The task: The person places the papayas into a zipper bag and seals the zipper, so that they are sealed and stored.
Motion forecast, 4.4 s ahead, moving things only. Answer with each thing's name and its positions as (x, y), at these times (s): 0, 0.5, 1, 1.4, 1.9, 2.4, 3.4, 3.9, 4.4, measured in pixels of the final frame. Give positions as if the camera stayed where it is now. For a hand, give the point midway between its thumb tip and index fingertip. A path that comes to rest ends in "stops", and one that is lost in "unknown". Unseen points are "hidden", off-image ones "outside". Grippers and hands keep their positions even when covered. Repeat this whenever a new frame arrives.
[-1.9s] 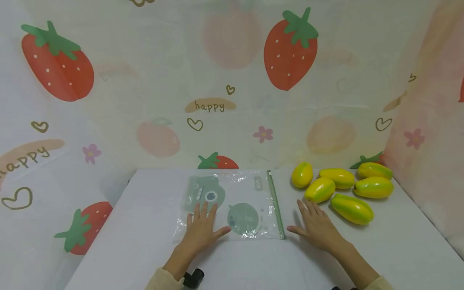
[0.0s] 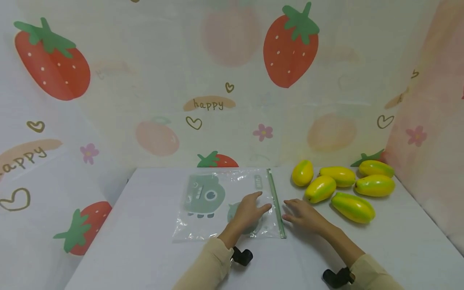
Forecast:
left hand: (261, 195) (270, 195) (272, 196) (270, 197) (267, 197) (265, 197) (266, 201) (265, 202) (263, 204)

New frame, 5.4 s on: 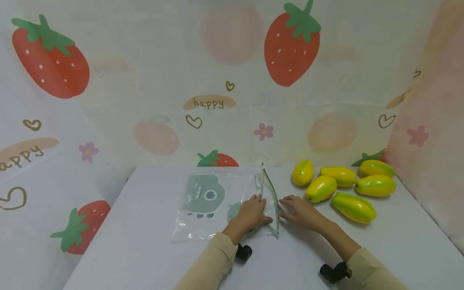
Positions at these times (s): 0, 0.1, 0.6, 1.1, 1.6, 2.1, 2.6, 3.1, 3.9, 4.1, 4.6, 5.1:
yellow-green papaya: (321, 188) (321, 188) (321, 188) (321, 188) (319, 189) (319, 189) (319, 190) (318, 189) (315, 189) (314, 188) (311, 186) (306, 185)
right hand: (273, 204) (273, 203) (284, 192) (297, 183) (305, 181) (310, 183) (310, 185) (310, 185) (307, 187) (306, 186) (303, 183) (298, 180)

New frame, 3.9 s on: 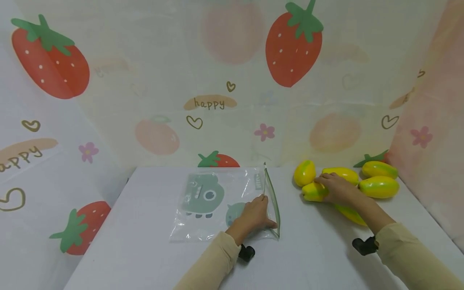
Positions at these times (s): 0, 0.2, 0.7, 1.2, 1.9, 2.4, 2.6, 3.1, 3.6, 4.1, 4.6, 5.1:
yellow-green papaya: (317, 191) (316, 190) (313, 187) (308, 187) (298, 187) (289, 187) (286, 186) (278, 187) stops
left hand: (266, 206) (266, 206) (267, 207) (267, 206) (267, 206) (267, 206) (266, 206) (267, 206) (267, 206) (265, 201) (260, 197) (259, 206)
right hand: (309, 188) (308, 187) (305, 184) (299, 181) (290, 181) (282, 179) (279, 179) (273, 178) (273, 179) stops

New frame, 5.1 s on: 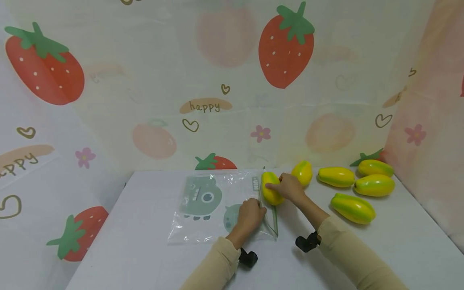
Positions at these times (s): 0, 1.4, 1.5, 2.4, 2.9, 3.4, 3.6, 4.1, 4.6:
yellow-green papaya: (273, 188) (268, 190) (267, 190) (261, 186) (260, 185) (258, 184) (257, 183) (249, 184) (249, 184)
left hand: (257, 207) (258, 191) (259, 191) (261, 193) stops
right hand: (268, 182) (263, 183) (264, 184) (262, 181) (260, 181) (260, 181) (260, 181) (257, 182) (265, 175)

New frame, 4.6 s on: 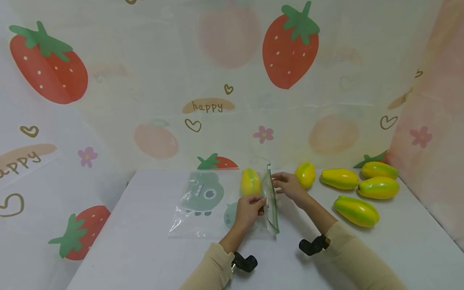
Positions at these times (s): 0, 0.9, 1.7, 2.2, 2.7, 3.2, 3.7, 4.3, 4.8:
right hand: (267, 176) (294, 162) (301, 164) (295, 166) (293, 169) (296, 171) (294, 175) (296, 172) (296, 172)

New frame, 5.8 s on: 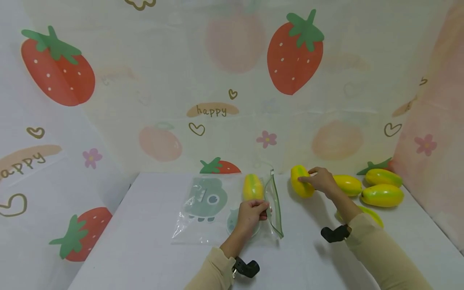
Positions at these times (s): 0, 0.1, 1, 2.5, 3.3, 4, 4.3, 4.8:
yellow-green papaya: (302, 181) (302, 182) (300, 186) (285, 190) (277, 196) (267, 193) (267, 192) (264, 190)
right hand: (296, 174) (296, 175) (295, 179) (281, 183) (271, 188) (266, 190) stops

